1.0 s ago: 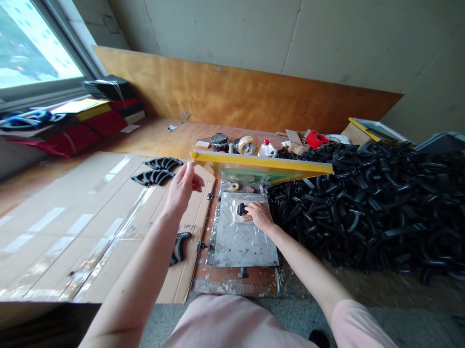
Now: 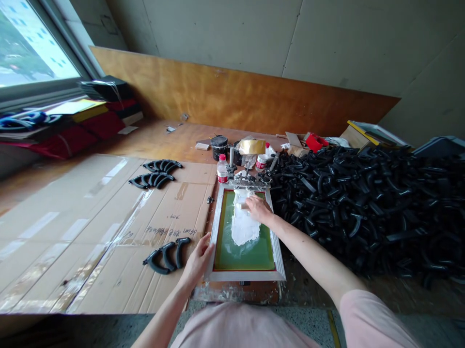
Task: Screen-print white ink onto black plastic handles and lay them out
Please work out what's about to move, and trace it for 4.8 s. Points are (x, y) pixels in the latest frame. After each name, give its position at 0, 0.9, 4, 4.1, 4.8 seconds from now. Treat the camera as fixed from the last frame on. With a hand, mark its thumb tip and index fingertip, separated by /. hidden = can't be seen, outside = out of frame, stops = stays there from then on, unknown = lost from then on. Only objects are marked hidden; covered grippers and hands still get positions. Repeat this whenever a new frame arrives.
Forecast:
yellow-edged screen printing frame: (245, 232) (248, 229) (260, 176) stops
ink-covered squeegee: (245, 201) (248, 184) (249, 174) stops
white wiping cloth: hidden hidden (259, 166) (266, 158) (279, 223)
left hand: (213, 244)/(211, 235) (208, 234)/(211, 226) unknown
right hand: (251, 208)/(247, 209) (250, 185)/(250, 172) (262, 163)/(259, 162) (269, 159)/(266, 156) (288, 221)/(289, 224)

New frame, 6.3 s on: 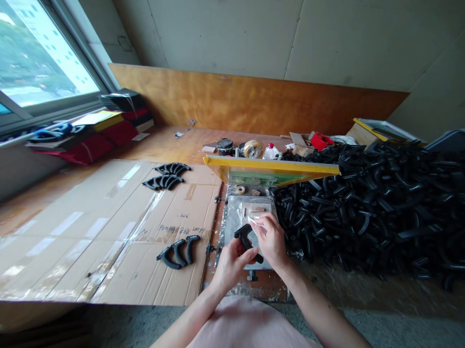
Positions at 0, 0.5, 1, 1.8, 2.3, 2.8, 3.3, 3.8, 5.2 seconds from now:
yellow-edged screen printing frame: (264, 171) (264, 171) (264, 171) (264, 171) (264, 171) (264, 171) (264, 171) (264, 171) (254, 226)
white wiping cloth: (256, 225) (251, 228) (261, 221) (271, 220) (283, 163) hidden hidden hidden hidden
black plastic handle: (247, 242) (244, 244) (243, 247) (235, 245) (234, 239) (233, 233) (265, 235) (322, 199) hidden
left hand: (257, 248)/(250, 251) (252, 247)/(252, 246) (251, 253)/(250, 253) (244, 249)/(240, 247) unknown
right hand: (251, 227)/(250, 231) (254, 229)/(250, 230) (262, 224)/(256, 225) (270, 214)/(272, 215) (283, 163)/(281, 161) (290, 171)/(288, 169) (268, 246)/(263, 231) (321, 202)/(313, 201) (282, 192)/(281, 184)

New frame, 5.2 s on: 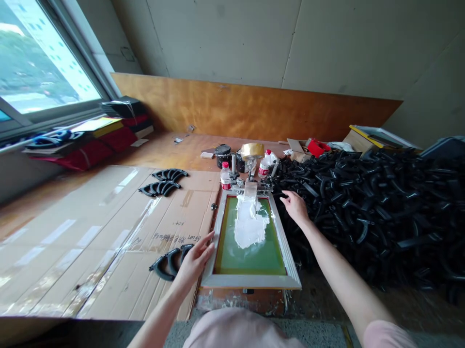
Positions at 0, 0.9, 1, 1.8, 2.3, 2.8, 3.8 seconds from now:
yellow-edged screen printing frame: (249, 235) (247, 237) (247, 237) (248, 237) (255, 207) (256, 181) (256, 181)
ink-covered squeegee: (250, 191) (243, 202) (242, 203) (242, 215) (246, 182) hidden hidden
black plastic handle: hidden hidden hidden hidden hidden (224, 238) (165, 263)
left hand: (214, 243)/(215, 234) (217, 248)/(216, 242) (217, 249)/(216, 242) (216, 249)/(216, 242) (199, 199)/(214, 198) (230, 238)/(237, 244) (169, 253)/(170, 263)
right hand: (279, 199)/(278, 191) (247, 206)/(247, 204) (247, 206)/(246, 206) (251, 220)/(248, 219) (281, 189)/(278, 187) (235, 245)/(235, 240) (283, 223)/(276, 218)

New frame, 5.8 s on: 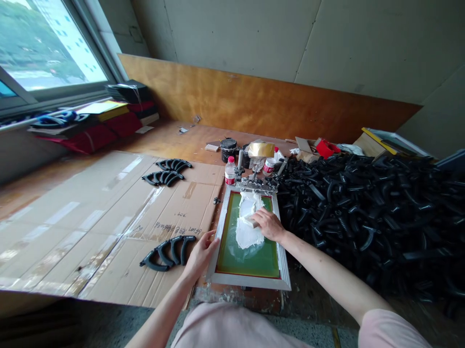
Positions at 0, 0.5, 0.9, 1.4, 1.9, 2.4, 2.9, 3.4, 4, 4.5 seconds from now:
yellow-edged screen printing frame: (250, 236) (257, 219) (269, 180) stops
ink-covered squeegee: (248, 220) (254, 178) stops
bunch of nested black plastic handles: (172, 251) (172, 251) (172, 251) (172, 251) (172, 251) (172, 251) (157, 250) (142, 194) (151, 195) (151, 195)
black plastic handle: hidden hidden (253, 217) (170, 260) (141, 272) (139, 270) hidden hidden hidden hidden
left hand: (218, 238)/(217, 233) (210, 207)/(218, 208) (220, 193)/(227, 194) (178, 258)/(180, 265) (154, 264)/(153, 280) (166, 266)/(159, 263) (172, 259)/(170, 256) (148, 202)/(150, 201) (149, 214)/(150, 206) (196, 251)/(199, 246)
right hand: (258, 217)/(253, 220) (276, 180)/(275, 175) (258, 221)/(257, 215) (265, 230)/(261, 230) (291, 216)/(287, 220) (211, 249)/(209, 252) (177, 254)/(176, 255) (151, 206)/(153, 205) (142, 226)/(141, 220) (279, 230)/(272, 228)

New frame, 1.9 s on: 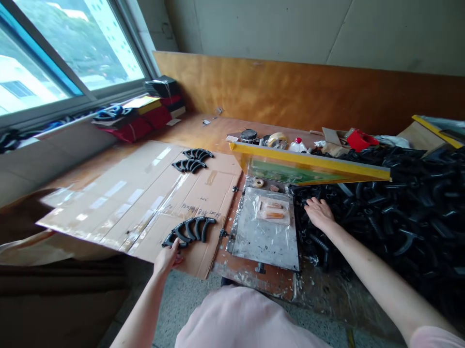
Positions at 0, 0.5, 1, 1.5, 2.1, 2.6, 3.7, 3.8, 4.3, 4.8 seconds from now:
yellow-edged screen printing frame: (294, 167) (294, 167) (294, 167) (294, 167) (294, 167) (294, 167) (294, 167) (294, 167) (271, 220) (265, 224)
ink-covered squeegee: (273, 169) (273, 169) (273, 169) (273, 169) (273, 169) (273, 169) (273, 169) (273, 169) (273, 169) (267, 191)
bunch of nested black plastic handles: (192, 230) (192, 230) (186, 226) (174, 178) (179, 180) stops
left hand: (181, 238)/(180, 250) (191, 240)/(185, 238) (196, 236)/(194, 233) (176, 185)/(178, 185) (177, 196)/(178, 189) (216, 231)/(219, 227) (232, 181)/(231, 178) (231, 167)/(234, 165) (236, 213)/(238, 210) (236, 222)/(236, 217)
right hand: (311, 210)/(306, 214) (229, 231)/(227, 234) (199, 232)/(199, 233) (179, 189)/(180, 188) (173, 205)/(172, 200) (297, 222)/(290, 220) (271, 211)/(268, 204) (266, 212)/(264, 200) (310, 189)/(310, 183) (273, 197)/(269, 197)

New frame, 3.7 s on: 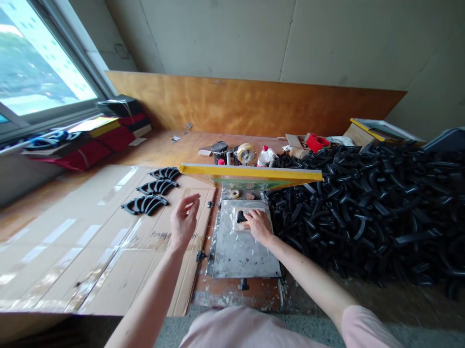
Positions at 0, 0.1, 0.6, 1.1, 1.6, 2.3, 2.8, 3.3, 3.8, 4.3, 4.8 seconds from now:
yellow-edged screen printing frame: (248, 178) (248, 178) (244, 231) (243, 235) (243, 237) (252, 178) (246, 176) (246, 176) (250, 177) (244, 228) (242, 234)
ink-covered squeegee: (243, 177) (243, 177) (243, 177) (240, 202) (240, 221) hidden hidden hidden hidden (244, 185) (240, 209)
black plastic handle: (245, 217) (244, 217) hidden hidden hidden (246, 217) (199, 239) (181, 249) stops
black plastic handle: hidden hidden hidden hidden hidden hidden hidden (269, 220) (243, 217) hidden hidden
left hand: (197, 200)/(197, 196) (192, 186)/(197, 183) (206, 232)/(211, 227) (211, 241)/(212, 235) (211, 240)/(212, 235) (193, 175)/(206, 182) (205, 239)/(204, 252) (195, 222)/(188, 229) (198, 176)/(205, 185) (205, 224)/(211, 221) (213, 238)/(213, 233)
right hand: (247, 220)/(243, 214) (242, 223)/(239, 211) (278, 193)/(278, 187) (246, 207)/(243, 207) (249, 216)/(245, 219) (258, 216)/(257, 203) (265, 238)/(262, 237) (272, 223)/(267, 215) (247, 220)/(239, 217) (277, 194)/(273, 190) (249, 211)/(245, 213)

